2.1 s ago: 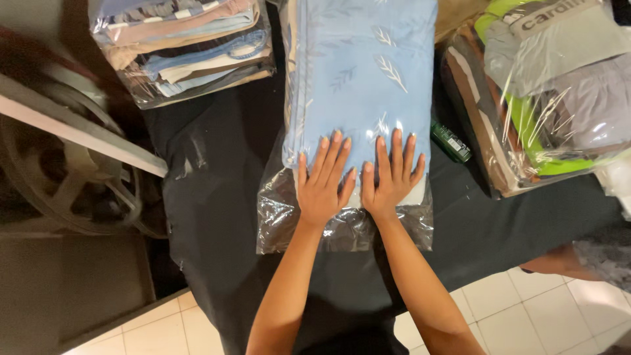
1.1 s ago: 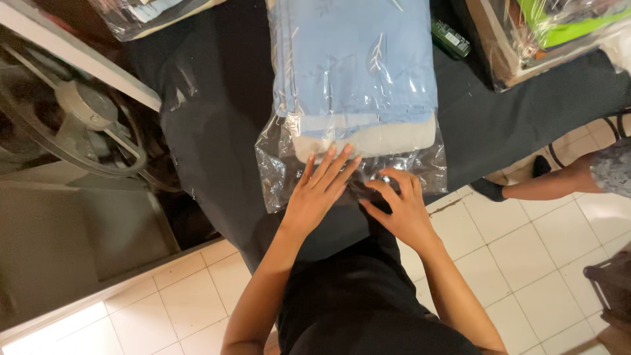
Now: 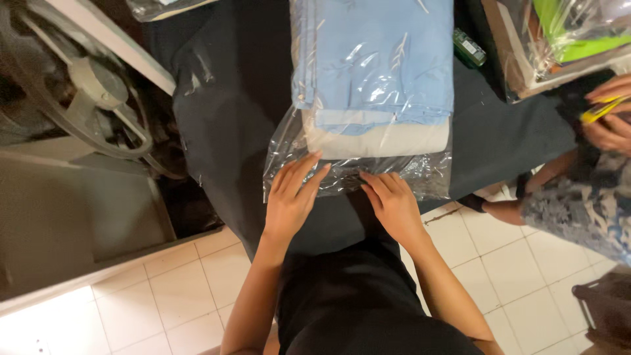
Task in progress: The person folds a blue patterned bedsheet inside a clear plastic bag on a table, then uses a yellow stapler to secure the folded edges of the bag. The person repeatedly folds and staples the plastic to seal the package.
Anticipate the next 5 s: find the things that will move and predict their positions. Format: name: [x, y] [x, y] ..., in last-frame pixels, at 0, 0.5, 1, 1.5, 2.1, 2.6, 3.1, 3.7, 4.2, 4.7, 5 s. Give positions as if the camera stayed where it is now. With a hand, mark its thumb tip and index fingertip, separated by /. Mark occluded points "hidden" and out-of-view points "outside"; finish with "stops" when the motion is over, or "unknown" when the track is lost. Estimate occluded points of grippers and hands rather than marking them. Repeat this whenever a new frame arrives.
yellow stapler: [603, 108] [603, 108] [603, 108] [603, 108] [603, 108] [505, 127] [465, 134] [226, 128] [256, 113] stops
left hand: [317, 179]/[327, 164] [336, 187]/[344, 167] [336, 178]/[342, 161] [333, 179]/[332, 159] [489, 152]/[511, 107] [459, 151]/[463, 110] [412, 174]/[398, 145] [243, 219]/[231, 194] [301, 221]/[301, 195] [334, 181]/[363, 156] [345, 191]/[364, 167]
right hand: [364, 188]/[363, 174] [367, 185]/[369, 162] [364, 179]/[364, 159] [371, 181]/[370, 160] [530, 110]/[569, 83] [477, 148]/[495, 117] [447, 158]/[465, 117] [201, 144]/[190, 96] [373, 202]/[378, 183] [401, 187]/[390, 169] [374, 206]/[382, 167]

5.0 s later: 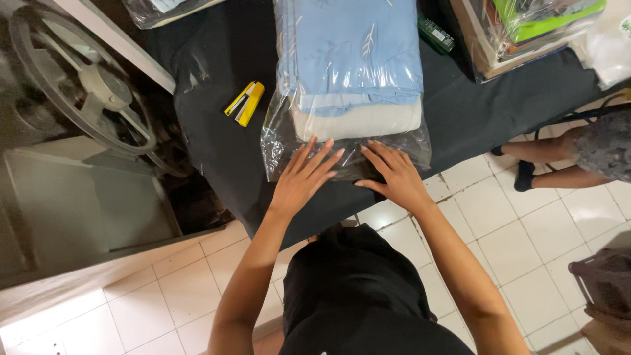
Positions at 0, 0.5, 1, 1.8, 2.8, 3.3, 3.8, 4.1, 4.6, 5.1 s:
clear plastic bag of folded blue bedsheets: [349, 64] [348, 61] [350, 60] [350, 62] [353, 65] [353, 67] [354, 71] [354, 72] [355, 75] [355, 78]
left hand: [331, 170]/[344, 145] [270, 164]/[276, 141] [336, 154]/[348, 134] [318, 167]/[334, 152] [334, 144]/[333, 138] [338, 151]/[339, 136] [332, 162]/[342, 148] [327, 166]/[336, 157] [341, 160]/[347, 147] [345, 157]/[342, 148]
right hand: [356, 180]/[360, 143] [380, 149]/[371, 140] [374, 155]/[378, 141] [367, 182]/[382, 155] [373, 136]/[372, 127] [357, 156]/[357, 140] [370, 162]/[364, 154] [374, 166]/[366, 157] [372, 150]/[367, 140] [373, 150]/[365, 143]

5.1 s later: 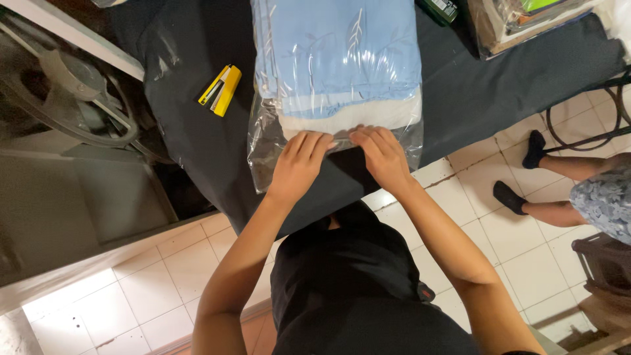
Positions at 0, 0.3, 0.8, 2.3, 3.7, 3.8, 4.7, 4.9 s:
left hand: [331, 145]/[327, 136] [325, 135]/[323, 132] [326, 137]/[324, 137] [326, 143]/[332, 131] [328, 134]/[335, 123] [327, 134]/[335, 124] [331, 142]/[341, 124] [328, 140]/[336, 129]
right hand: [361, 137]/[351, 131] [361, 136]/[352, 131] [341, 145]/[342, 131] [351, 134]/[350, 127] [352, 128]/[345, 119] [340, 135]/[345, 122] [345, 127]/[345, 125] [346, 129]/[345, 126]

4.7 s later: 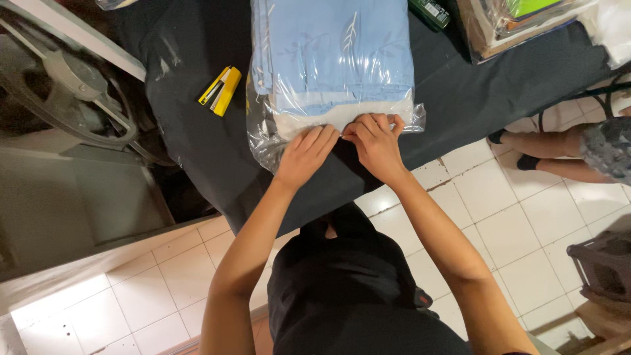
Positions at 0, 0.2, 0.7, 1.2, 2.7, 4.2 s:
clear plastic bag of folded blue bedsheets: [332, 57] [333, 57] [332, 57] [332, 59] [332, 60] [338, 43]
right hand: [341, 128]/[341, 126] [342, 130]/[341, 126] [361, 138]/[361, 135] [344, 137]/[337, 124] [338, 132]/[333, 119] [194, 88]/[167, 52]

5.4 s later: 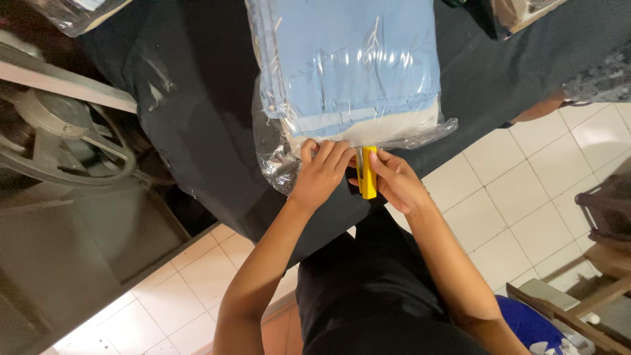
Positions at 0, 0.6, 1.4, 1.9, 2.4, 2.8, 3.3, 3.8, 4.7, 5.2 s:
yellow stapler: [368, 173] [368, 174] [369, 175] [364, 176] [363, 175] [365, 179] [358, 176] [356, 176] [366, 189] [483, 128]
left hand: [343, 160]/[349, 148] [345, 159]/[349, 150] [341, 162]/[344, 148] [338, 164]/[344, 150] [338, 165]/[341, 153] [331, 166]/[338, 152] [338, 164]/[337, 153] [332, 165]/[334, 155] [348, 154]/[335, 150] [346, 148]/[345, 136]
right hand: [368, 145]/[348, 144] [366, 148]/[349, 147] [365, 148]/[349, 146] [358, 151]/[345, 148] [354, 146]/[344, 148] [359, 152]/[342, 149] [353, 147]/[335, 150] [346, 146]/[333, 148] [352, 177]/[350, 159] [481, 105]/[485, 87]

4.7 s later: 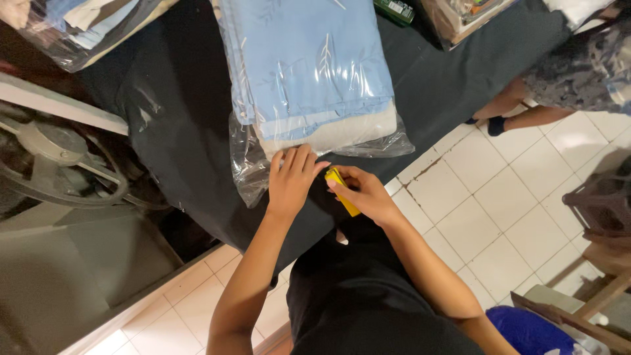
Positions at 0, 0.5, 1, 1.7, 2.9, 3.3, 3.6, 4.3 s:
clear plastic bag of folded blue bedsheets: [308, 71] [306, 68] [306, 68] [306, 68] [301, 64] [301, 52] [303, 47] [299, 43]
yellow stapler: [342, 191] [436, 126] [408, 72] [402, 74] [399, 68] stops
left hand: [322, 160]/[310, 157] [319, 153]/[315, 141] [308, 167]/[279, 138] [328, 155]/[335, 141] [365, 141]/[401, 121] [371, 127]/[408, 107] [367, 127]/[374, 124] [366, 127]/[375, 113]
right hand: [326, 178]/[324, 164] [428, 104]/[432, 90] [385, 35]/[415, 21] [407, 39]/[425, 20] [368, 137]/[374, 130] [372, 119]/[371, 109] [359, 130]/[361, 121] [368, 115]/[365, 110]

